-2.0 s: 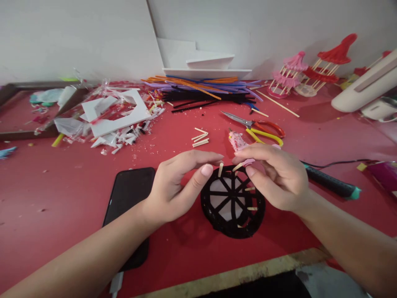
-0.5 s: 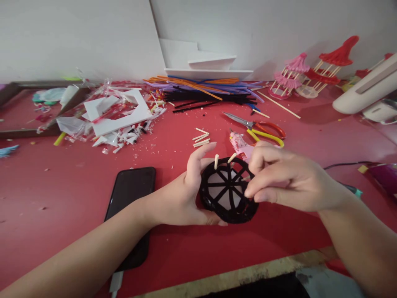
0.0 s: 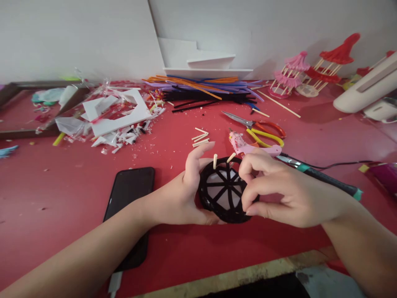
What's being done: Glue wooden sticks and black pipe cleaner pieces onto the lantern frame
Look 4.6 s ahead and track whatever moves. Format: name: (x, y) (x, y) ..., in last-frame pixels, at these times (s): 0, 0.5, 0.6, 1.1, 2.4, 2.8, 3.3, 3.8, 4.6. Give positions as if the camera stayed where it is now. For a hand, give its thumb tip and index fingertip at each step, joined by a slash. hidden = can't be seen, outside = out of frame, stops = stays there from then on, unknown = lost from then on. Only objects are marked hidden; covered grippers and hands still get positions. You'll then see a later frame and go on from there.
black round lantern frame: (227, 190) (224, 177) (221, 175) (219, 171) (224, 180) (223, 180) (223, 181) (227, 178) (225, 184)
left hand: (226, 223)/(219, 143) (226, 211)/(210, 138) (225, 209)/(208, 138) (224, 201)/(204, 136) (227, 217)/(213, 143) (227, 216)/(211, 141) (215, 233)/(193, 141) (256, 187)/(278, 209) (237, 158)/(239, 167)
right hand: (246, 206)/(251, 212) (269, 144)/(269, 157) (258, 151)/(267, 168) (242, 172)/(253, 187) (246, 157)/(245, 161) (249, 157)/(246, 166) (242, 174)/(250, 173) (259, 198)/(259, 199) (246, 243)/(245, 211)

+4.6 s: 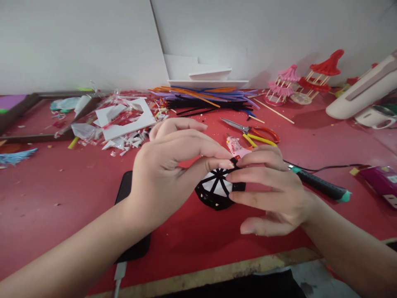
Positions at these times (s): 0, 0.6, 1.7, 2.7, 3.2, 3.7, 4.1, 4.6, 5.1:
left hand: (227, 158)/(229, 165) (286, 154)/(271, 179) (298, 166)/(262, 185) (156, 122)/(162, 120) unknown

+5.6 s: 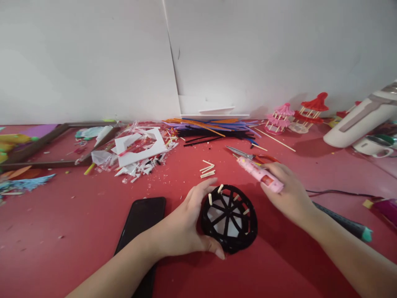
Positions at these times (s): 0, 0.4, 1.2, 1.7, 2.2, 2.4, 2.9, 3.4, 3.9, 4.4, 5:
black round lantern frame: (228, 218) (228, 218) (228, 218) (228, 218) (228, 218) (228, 218) (228, 221) (231, 225) (230, 225) (231, 226) (233, 229)
pink hot glue gun: (261, 175) (286, 174) (284, 173) (285, 174) (288, 177) (292, 184) (281, 200) (278, 210) (278, 210) (279, 210) (275, 197)
left hand: (224, 260)/(213, 181) (179, 176)/(185, 165) (189, 180)/(189, 166) (158, 152)/(147, 136) (175, 149)/(175, 162) (216, 283)/(219, 177) (222, 272)/(212, 177) (229, 270)/(229, 199) (229, 276)/(229, 198) (229, 276)/(227, 200) (232, 276)/(227, 204)
right hand: (265, 179)/(258, 171) (269, 179)/(267, 180) (268, 188)/(265, 183) (267, 187)/(268, 180) (267, 189)/(264, 181) (271, 190)/(266, 182) (273, 199)/(269, 193) (276, 208)/(268, 204) (275, 207)/(272, 205) (275, 207)/(273, 207) (274, 196)/(272, 191)

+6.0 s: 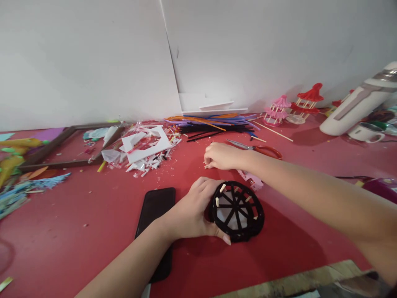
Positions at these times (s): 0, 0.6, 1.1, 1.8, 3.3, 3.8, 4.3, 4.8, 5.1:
short wooden stick: (207, 166) (254, 153) (245, 175) (240, 182) stops
left hand: (235, 252)/(231, 189) (234, 252)/(231, 184) (235, 251)/(233, 197) stops
right hand: (208, 167)/(209, 168) (252, 154)/(245, 146) (246, 179)/(243, 163) (241, 183)/(238, 178) (241, 186)/(238, 186) (242, 185)/(239, 186) (243, 185)/(237, 184) stops

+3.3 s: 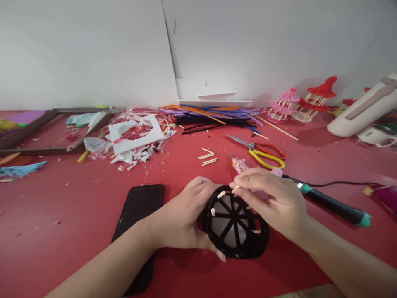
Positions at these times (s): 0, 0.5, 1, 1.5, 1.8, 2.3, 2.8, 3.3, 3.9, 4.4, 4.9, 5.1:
black round lantern frame: (236, 221) (236, 221) (237, 222) (237, 222) (237, 222) (237, 222) (236, 222) (237, 222) (231, 209) (235, 216) stops
pink hot glue gun: (241, 166) (241, 166) (241, 166) (241, 166) (241, 166) (241, 166) (241, 166) (241, 166) (253, 170) (292, 178) (291, 183) (290, 183)
short wooden stick: (236, 189) (235, 189) (237, 188) (236, 188) (236, 187) (235, 187) (236, 185) (237, 184) (225, 175) (225, 183) stops
left hand: (227, 267)/(229, 199) (228, 267)/(229, 200) (230, 267)/(231, 199) (230, 268)/(230, 200) (229, 266)/(230, 200) (227, 264)/(228, 200) (228, 265)/(229, 198) (226, 275)/(229, 184) (222, 261)/(217, 174) (220, 261)/(224, 185) (226, 261)/(225, 186) (224, 261)/(225, 186)
right hand: (238, 189)/(235, 189) (239, 189)/(236, 190) (240, 188)/(234, 188) (241, 188)/(235, 188) (240, 187)/(235, 185) (239, 187)/(233, 184) (239, 187)/(234, 182) (263, 176)/(249, 154) (267, 172)/(257, 164) (284, 183)/(276, 183) (285, 186)/(283, 187) (287, 186)/(288, 188)

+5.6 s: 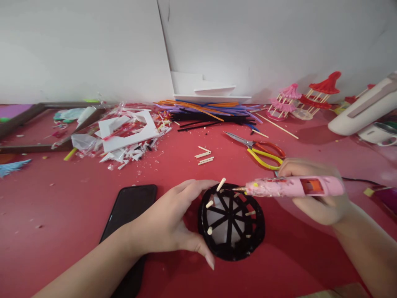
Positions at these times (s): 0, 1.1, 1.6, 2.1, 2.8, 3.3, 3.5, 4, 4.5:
black round lantern frame: (232, 221) (233, 227) (232, 228) (233, 227) (233, 226) (233, 230) stops
pink hot glue gun: (292, 187) (250, 175) (241, 170) stops
short wooden stick: (221, 185) (221, 190) (220, 190) (222, 190) (220, 189) (221, 191) (221, 191) (218, 194) (217, 193)
short wooden stick: hidden hidden hidden (200, 163) (241, 183) (238, 189) stops
left hand: (217, 266)/(220, 186) (218, 259)/(222, 194) (218, 252)/(222, 197) (220, 255)/(223, 197) (219, 249)/(224, 193) (143, 234)/(213, 165) (152, 251)/(228, 182) (157, 250)/(228, 190) (157, 246)/(223, 191)
right hand: (288, 189)/(292, 191) (269, 175)/(250, 166) (214, 158)/(210, 160) (203, 160)/(204, 161) (243, 182)/(244, 178) (242, 189)/(242, 188) (241, 188)/(240, 189) (243, 190)/(240, 191) (240, 191)/(239, 192)

